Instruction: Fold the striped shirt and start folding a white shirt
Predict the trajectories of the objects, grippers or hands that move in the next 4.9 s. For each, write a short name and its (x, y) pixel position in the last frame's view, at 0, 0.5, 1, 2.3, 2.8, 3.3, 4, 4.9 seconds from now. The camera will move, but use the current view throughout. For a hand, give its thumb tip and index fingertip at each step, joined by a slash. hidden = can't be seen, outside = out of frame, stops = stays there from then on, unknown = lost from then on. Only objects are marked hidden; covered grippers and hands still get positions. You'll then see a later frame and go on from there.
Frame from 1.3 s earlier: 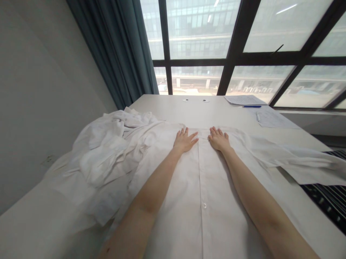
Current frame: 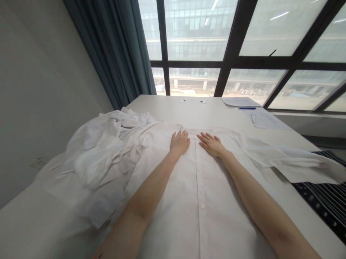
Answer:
left hand: (189, 139)/(189, 134) (186, 137)/(186, 134) (184, 135)/(184, 136) (193, 145)/(199, 139) (193, 143)/(198, 139) (189, 140)/(191, 136) (195, 144)/(199, 138) (195, 141)/(192, 134)
right hand: (200, 142)/(197, 136) (207, 140)/(205, 135) (208, 137)/(206, 137) (209, 139)/(205, 139) (202, 141)/(197, 136) (199, 142)/(195, 135) (202, 139)/(197, 138) (204, 139)/(199, 136)

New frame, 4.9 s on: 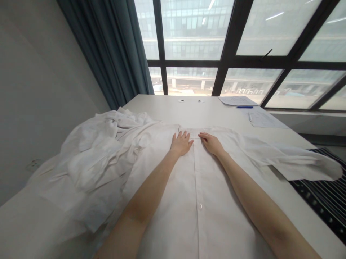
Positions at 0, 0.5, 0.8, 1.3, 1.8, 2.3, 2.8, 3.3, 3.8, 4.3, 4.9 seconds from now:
white button-up shirt: (196, 187) (196, 187) (196, 187) (196, 187) (195, 187) (196, 189) (196, 191) (200, 202) (199, 196) (200, 204) (199, 202)
left hand: (193, 140)/(191, 134) (187, 138)/(182, 132) (186, 138)/(182, 132) (193, 142)/(192, 135) (190, 146)/(186, 136) (191, 158)/(194, 150) (195, 173)/(197, 161) (184, 158)/(189, 153) (201, 181)/(206, 170) (200, 171)/(205, 167) (196, 194)/(201, 176)
right hand: (203, 139)/(197, 136) (210, 137)/(204, 136) (212, 137)/(207, 136) (200, 140)/(199, 134) (210, 143)/(210, 135) (259, 149)/(254, 140) (304, 163)/(300, 158) (253, 166)/(243, 164) (235, 165)/(233, 160) (229, 191)/(221, 179) (220, 194)/(215, 191)

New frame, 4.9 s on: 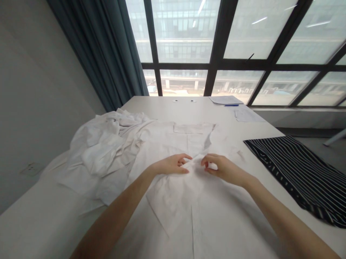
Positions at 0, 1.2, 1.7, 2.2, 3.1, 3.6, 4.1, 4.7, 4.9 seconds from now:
left hand: (189, 173)/(193, 161) (189, 172)/(185, 176) (187, 181)/(185, 178) (169, 177)/(166, 177) (185, 161)/(192, 151) (182, 164)/(191, 154) (192, 174)/(198, 167) (184, 199)/(186, 196) (176, 204)/(181, 199)
right hand: (206, 170)/(203, 169) (230, 157)/(232, 158) (233, 160)/(233, 161) (228, 168)/(230, 169) (236, 150)/(230, 147) (242, 150)/(234, 146) stops

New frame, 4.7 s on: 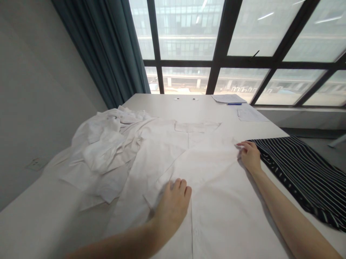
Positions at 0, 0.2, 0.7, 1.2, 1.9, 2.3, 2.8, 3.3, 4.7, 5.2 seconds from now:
left hand: (184, 198)/(186, 195) (176, 203)/(181, 197) (170, 184)/(174, 185) (169, 173)/(167, 174) (168, 173)/(167, 174) (168, 173)/(168, 174) (168, 173)/(168, 175) (168, 172)/(168, 174) (184, 208)/(198, 193) (184, 208)/(198, 194)
right hand: (244, 150)/(236, 145) (244, 150)/(236, 145) (244, 148)/(237, 145) (228, 137)/(224, 134) (219, 128)/(220, 125) (226, 124)/(224, 124) (226, 134)/(220, 132) (233, 137)/(226, 132) (216, 133)/(216, 128) (215, 129)/(217, 125)

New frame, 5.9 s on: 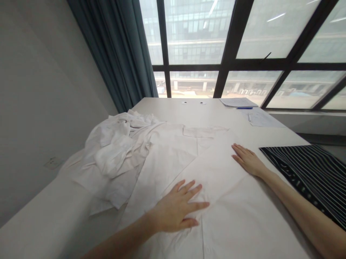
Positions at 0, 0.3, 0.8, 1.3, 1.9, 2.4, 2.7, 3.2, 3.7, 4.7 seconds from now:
white button-up shirt: (201, 185) (200, 187) (201, 196) (202, 199) stops
left hand: (198, 225)/(208, 205) (200, 235)/(209, 206) (184, 238)/(188, 209) (163, 240)/(182, 222) (168, 205)/(173, 201) (167, 202)/(172, 198) (167, 201)/(171, 198) (170, 232)/(175, 215) (171, 241)/(173, 228) (171, 223)/(169, 228)
right hand: (233, 156)/(230, 146) (238, 152)/(236, 144) (205, 212)/(196, 204) (190, 230)/(189, 226) (193, 224)/(189, 224) (191, 226)/(179, 219) (191, 228)/(177, 222) (191, 233)/(179, 228) (201, 210)/(193, 210) (192, 220)/(184, 217)

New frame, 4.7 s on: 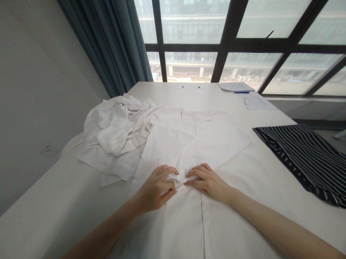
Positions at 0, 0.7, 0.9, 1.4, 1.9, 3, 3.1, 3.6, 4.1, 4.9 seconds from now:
left hand: (174, 189)/(172, 193) (174, 193)/(179, 194) (177, 201)/(176, 202) (175, 199)/(174, 199) (176, 197)/(188, 187) (174, 186)/(185, 183) (174, 186)/(184, 183) (174, 190)/(186, 182) (176, 194)/(188, 185) (176, 196)/(188, 186)
right hand: (192, 186)/(185, 185) (192, 187)/(187, 188) (193, 186)/(189, 187) (192, 187)/(190, 187) (197, 172)/(189, 167) (196, 177)/(186, 175) (196, 175)/(187, 172) (205, 163)/(197, 155) (203, 168)/(192, 160) (211, 146)/(207, 137)

